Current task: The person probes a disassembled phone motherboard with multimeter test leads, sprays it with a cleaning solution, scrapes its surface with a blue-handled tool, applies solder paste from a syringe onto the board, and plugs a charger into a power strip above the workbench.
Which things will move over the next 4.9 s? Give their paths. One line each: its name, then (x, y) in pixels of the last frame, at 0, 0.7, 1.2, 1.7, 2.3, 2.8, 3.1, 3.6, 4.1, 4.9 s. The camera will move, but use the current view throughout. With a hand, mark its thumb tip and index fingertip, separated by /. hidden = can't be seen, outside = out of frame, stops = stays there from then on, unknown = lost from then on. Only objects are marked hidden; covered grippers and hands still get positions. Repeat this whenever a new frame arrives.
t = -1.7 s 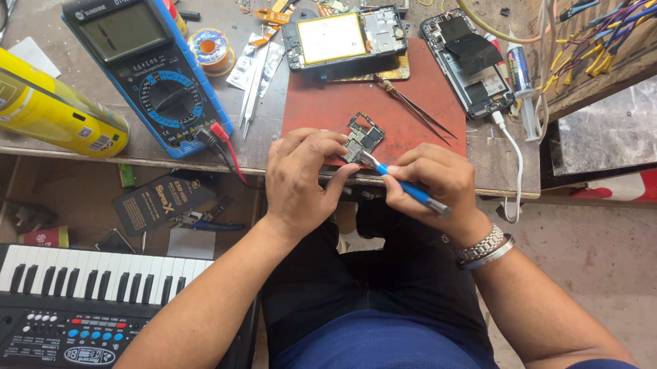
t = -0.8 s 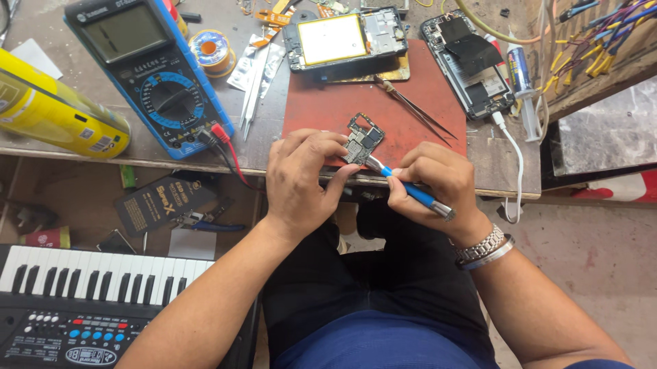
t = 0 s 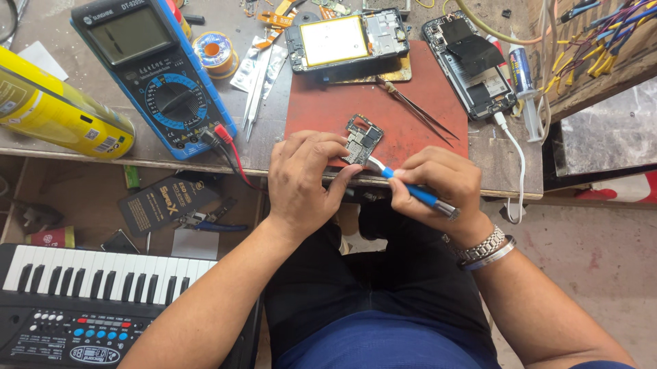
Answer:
blue-handled cleaning brush: (412, 189) (409, 187) (409, 187) (409, 187) (416, 180) (416, 179) (415, 174) stops
right hand: (390, 179)/(402, 176) (390, 180)/(401, 175) (390, 180)/(401, 175) (390, 180)/(401, 176) (396, 170)/(407, 167) (397, 166)/(411, 166) (399, 162)/(410, 159) (400, 162)/(413, 161) (399, 162)/(410, 163) (395, 159)/(408, 159)

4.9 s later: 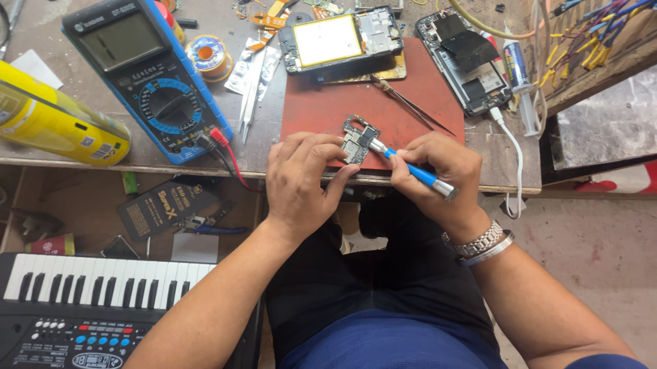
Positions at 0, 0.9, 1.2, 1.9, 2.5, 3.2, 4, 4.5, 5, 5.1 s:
blue-handled cleaning brush: (411, 169) (412, 164) (409, 173) (405, 184) (422, 179) (471, 134) (442, 168) (421, 185) (414, 182) (430, 176)
right hand: (392, 157)/(405, 156) (398, 153)/(412, 152) (393, 162)/(404, 160) (384, 179)/(398, 175) (406, 169)/(415, 169) (450, 148)/(449, 122) (419, 166)/(409, 153) (404, 187)/(403, 180) (399, 185)/(400, 176) (407, 168)/(411, 164)

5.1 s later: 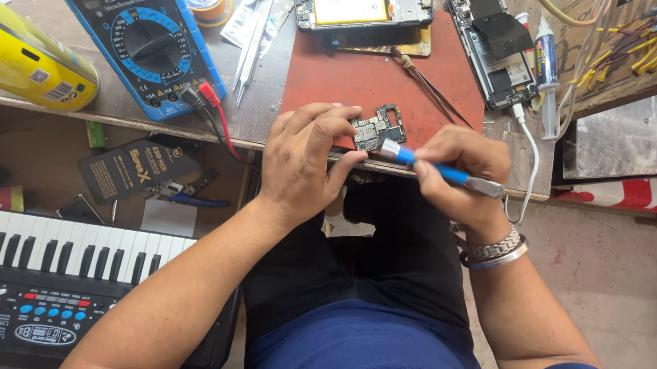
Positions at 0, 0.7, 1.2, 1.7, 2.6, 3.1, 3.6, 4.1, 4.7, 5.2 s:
blue-handled cleaning brush: (441, 170) (415, 173) (412, 175) (419, 163) (414, 169) (420, 165) (432, 159) (427, 163) stops
right hand: (418, 158)/(424, 155) (400, 168)/(406, 161) (399, 171)/(404, 163) (408, 156)/(416, 150) (403, 157)/(417, 156) (406, 153)/(420, 150) (415, 144)/(428, 141) (410, 154)/(417, 148) stops

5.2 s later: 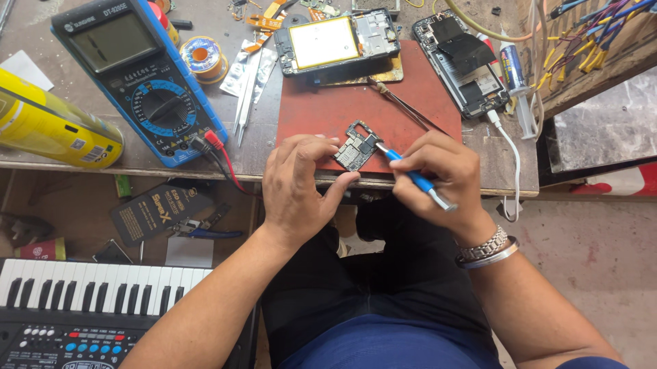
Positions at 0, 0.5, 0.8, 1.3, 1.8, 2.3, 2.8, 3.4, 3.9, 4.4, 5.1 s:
blue-handled cleaning brush: (416, 177) (408, 195) (413, 188) (437, 162) (433, 190) (405, 211) (394, 220) (376, 223) (378, 224) (380, 225) (377, 231)
left hand: (357, 174)/(331, 146) (354, 173)/(330, 151) (353, 173)/(333, 151) (348, 168)/(338, 154) (352, 171)/(343, 160) (381, 212)/(385, 198) (386, 224)/(387, 211) (393, 235)/(390, 221) (390, 241)/(382, 231) (383, 232)/(378, 222) (383, 237)/(377, 224)
right hand: (401, 174)/(400, 164) (394, 196)/(391, 187) (392, 184)/(397, 177) (423, 151)/(431, 144) (422, 189)/(430, 180) (420, 214)/(411, 205) (410, 208)/(399, 227) (426, 232)/(424, 216) (394, 228)/(398, 231) (398, 218)/(392, 216) (390, 235)/(389, 228)

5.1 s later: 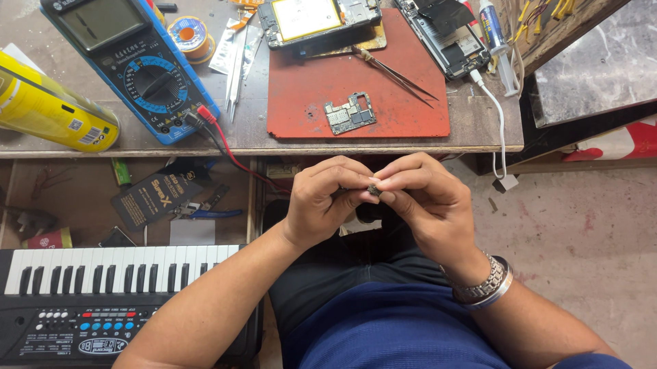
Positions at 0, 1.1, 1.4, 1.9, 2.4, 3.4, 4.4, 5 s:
blue-handled cleaning brush: (371, 192) (375, 187) (370, 181) (368, 180) (374, 185) (354, 200) (350, 203) (347, 205)
left hand: (376, 197)/(370, 185) (381, 199)/(368, 188) (379, 193)/(367, 188) (377, 191)/(365, 186) (383, 199)/(374, 188) (369, 179)/(366, 175) (370, 174)/(369, 178) (372, 182)/(370, 183)
right hand: (384, 195)/(382, 187) (398, 183)/(393, 156) (386, 182)/(395, 171) (383, 183)/(381, 171) (396, 177)/(384, 175) (387, 186)/(393, 166) (383, 184)/(383, 169) (388, 180)/(380, 173)

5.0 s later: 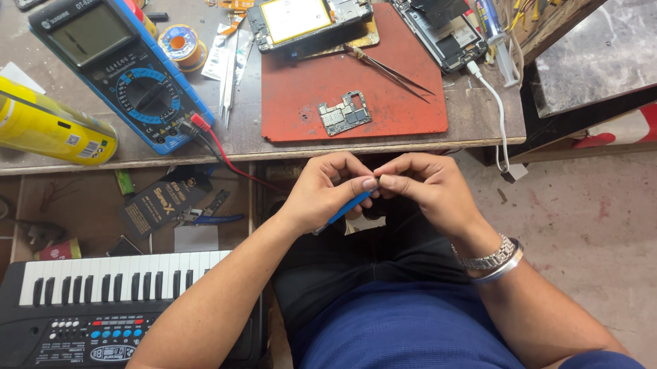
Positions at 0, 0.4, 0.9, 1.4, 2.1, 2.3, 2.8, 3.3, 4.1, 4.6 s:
blue-handled cleaning brush: (348, 206) (349, 205) (351, 205) (358, 194) (366, 175) (372, 182) hidden hidden hidden (362, 166)
left hand: (371, 182)/(370, 182) (370, 179)/(371, 180) (371, 182)/(370, 184) (369, 179)/(372, 175) (362, 177)/(360, 167) (367, 186)/(364, 175) (363, 194)/(352, 189) (365, 197)/(363, 189) (354, 186)/(354, 182) (356, 170)/(358, 165)
right hand: (388, 179)/(380, 172) (385, 185)/(380, 168) (384, 185)/(378, 176) (395, 177)/(391, 160) (404, 199)/(402, 148) (392, 187)/(388, 155) (372, 200)/(369, 190) (380, 201)/(374, 195) (364, 193)/(369, 181) (372, 174)/(370, 164)

